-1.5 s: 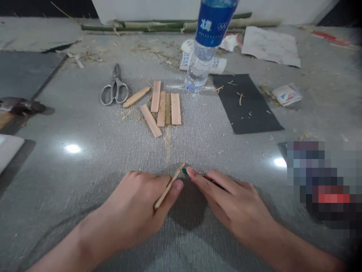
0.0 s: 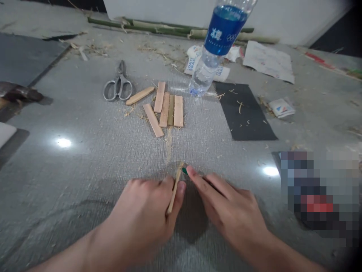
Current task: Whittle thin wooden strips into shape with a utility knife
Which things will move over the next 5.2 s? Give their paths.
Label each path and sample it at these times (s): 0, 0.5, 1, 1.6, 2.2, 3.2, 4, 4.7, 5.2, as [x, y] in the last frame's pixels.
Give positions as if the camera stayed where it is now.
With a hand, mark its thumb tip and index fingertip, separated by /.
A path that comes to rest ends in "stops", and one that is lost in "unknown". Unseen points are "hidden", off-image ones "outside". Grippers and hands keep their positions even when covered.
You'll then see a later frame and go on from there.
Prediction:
thin bamboo strip with a carved tip: [176, 188] [169, 187] [173, 190] [170, 197] [187, 201] [197, 181] [195, 180] [199, 178] [199, 178]
green and black utility knife: [204, 180] [207, 182] [207, 186] [206, 184] [223, 191] [206, 186] [205, 189] [206, 186] [206, 185]
left hand: [183, 187]/[172, 205] [177, 186]/[163, 209] [181, 187]/[168, 211] [180, 194]/[169, 216] [202, 222]/[204, 202] [208, 190]/[211, 205] [200, 197]/[196, 209] [203, 185]/[201, 206] [207, 185]/[198, 208]
right hand: [205, 188]/[189, 169] [207, 189]/[189, 171] [207, 194]/[190, 172] [207, 192]/[189, 175] [219, 194]/[213, 184] [203, 193]/[203, 210] [205, 193]/[211, 213] [205, 190]/[208, 212] [207, 188]/[211, 210]

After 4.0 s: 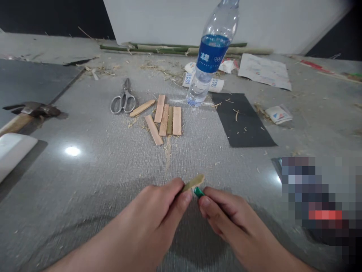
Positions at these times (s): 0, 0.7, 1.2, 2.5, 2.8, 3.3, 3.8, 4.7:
thin bamboo strip with a carved tip: [189, 185] [194, 184] [193, 183] [202, 192] [201, 193] [201, 193] [200, 194] [197, 192]
green and black utility knife: [200, 194] [201, 191] [201, 190] [222, 203] [219, 203] [217, 200] [215, 200] [206, 200]
left hand: [193, 201]/[191, 214] [197, 190]/[196, 211] [199, 189]/[192, 213] [198, 193]/[199, 220] [201, 198]/[190, 238] [204, 197]/[191, 232] [207, 198]/[190, 231] [205, 200]/[192, 234]
right hand: [200, 198]/[206, 219] [199, 195]/[203, 217] [200, 193]/[206, 215] [208, 202]/[208, 213] [207, 203]/[212, 215] [209, 202]/[212, 212] [208, 204]/[209, 210] [199, 206]/[196, 218]

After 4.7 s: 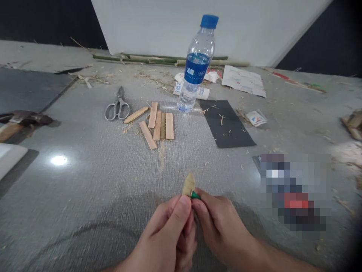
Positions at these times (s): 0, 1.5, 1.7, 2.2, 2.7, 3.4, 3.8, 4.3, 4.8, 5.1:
thin bamboo strip with a carved tip: [188, 188] [188, 186] [191, 187] [194, 191] [193, 191] [191, 188] [191, 189] [195, 196] [196, 193] [193, 192]
green and black utility knife: [197, 196] [201, 196] [204, 192] [202, 197] [203, 198] [203, 195] [203, 194] [207, 200] [204, 200] [199, 199]
left hand: [194, 193]/[185, 226] [189, 189]/[182, 222] [193, 192]/[185, 225] [197, 197]/[188, 233] [198, 196]/[185, 231] [196, 192]/[185, 225] [190, 192]/[191, 220] [191, 197]/[190, 233] [199, 196]/[193, 234] [198, 198]/[191, 229]
right hand: [191, 201]/[189, 213] [191, 197]/[195, 207] [199, 198]/[205, 202] [199, 204]/[203, 209] [198, 202]/[202, 209] [196, 200]/[202, 208] [195, 198]/[202, 206] [202, 204]/[207, 203] [197, 205]/[196, 214] [191, 206]/[195, 222]

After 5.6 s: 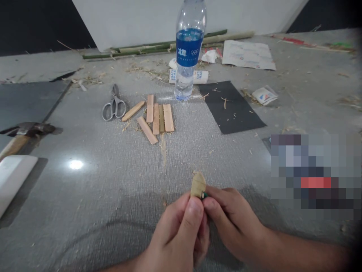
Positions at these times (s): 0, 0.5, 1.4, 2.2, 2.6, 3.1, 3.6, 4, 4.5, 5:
thin bamboo strip with a carved tip: [197, 188] [192, 183] [190, 173] [184, 170] [189, 170] [188, 179] [185, 181] [195, 164] [194, 170] [193, 168]
green and black utility knife: [205, 195] [211, 193] [216, 177] [206, 173] [214, 174] [219, 181] [215, 184] [221, 179] [217, 180] [216, 179]
left hand: [200, 196]/[200, 226] [187, 185]/[186, 216] [182, 190]/[186, 188] [183, 185]/[183, 189] [184, 186]/[184, 183] [179, 198]/[184, 185] [180, 190]/[184, 204] [191, 168]/[188, 197] [189, 173]/[187, 202] [190, 172]/[186, 202]
right hand: [197, 201]/[202, 219] [197, 197]/[197, 209] [203, 179]/[216, 188] [195, 171]/[204, 186] [200, 172]/[211, 187] [206, 185]/[201, 183] [206, 188]/[204, 191] [208, 181]/[205, 189] [205, 186]/[199, 197] [204, 182]/[201, 195]

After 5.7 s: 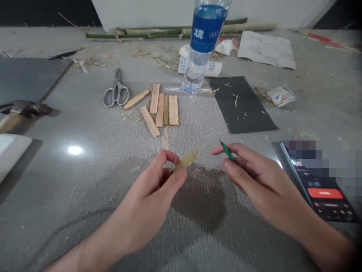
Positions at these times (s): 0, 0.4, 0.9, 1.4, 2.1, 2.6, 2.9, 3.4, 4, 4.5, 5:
thin bamboo strip with a carved tip: [183, 162] [195, 174] [196, 177] [193, 174] [190, 176] [191, 177] [190, 177] [190, 176] [194, 174] [222, 203] [200, 190]
green and black utility knife: [229, 154] [226, 168] [225, 170] [229, 178] [219, 196] [219, 196] [219, 197] [219, 195] [226, 186] [229, 172] [232, 192]
left hand: [185, 167]/[181, 174] [189, 177]/[180, 197] [192, 181]/[185, 200] [181, 189]/[184, 189] [172, 195]/[180, 203] [173, 194]/[180, 202] [176, 192]/[179, 204] [175, 195]/[182, 205] [184, 189]/[183, 199] [205, 203]/[209, 208] [192, 198]/[191, 204]
right hand: [223, 161]/[214, 154] [208, 176]/[202, 167] [206, 175]/[204, 172] [224, 185]/[217, 154] [217, 196]/[202, 181] [218, 197]/[203, 182] [216, 198]/[202, 183] [218, 197]/[201, 181] [218, 188]/[207, 166] [211, 182]/[212, 164] [222, 191]/[214, 175]

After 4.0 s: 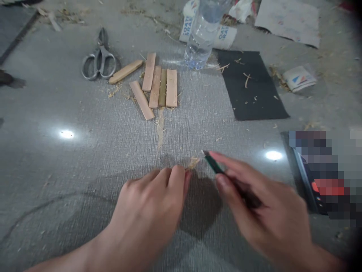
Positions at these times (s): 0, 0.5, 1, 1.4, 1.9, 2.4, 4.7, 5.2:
thin bamboo strip with a carved tip: [192, 164] [224, 199] [198, 183] [198, 167] [203, 164] [198, 160] [192, 156] [196, 156]
green and black utility knife: [230, 179] [236, 164] [239, 188] [229, 206] [209, 191] [206, 190] [194, 177] [206, 175]
left hand: [180, 180]/[178, 192] [203, 198]/[208, 203] [189, 191]/[187, 198] [176, 189]/[173, 201] [180, 189]/[177, 202] [180, 187]/[178, 200] [179, 184]/[178, 201] [182, 180]/[174, 194]
right hand: [220, 180]/[209, 155] [213, 174]/[214, 153] [225, 185]/[218, 167] [225, 203]/[207, 182] [217, 198]/[202, 183] [220, 200]/[206, 182] [226, 203]/[204, 184] unknown

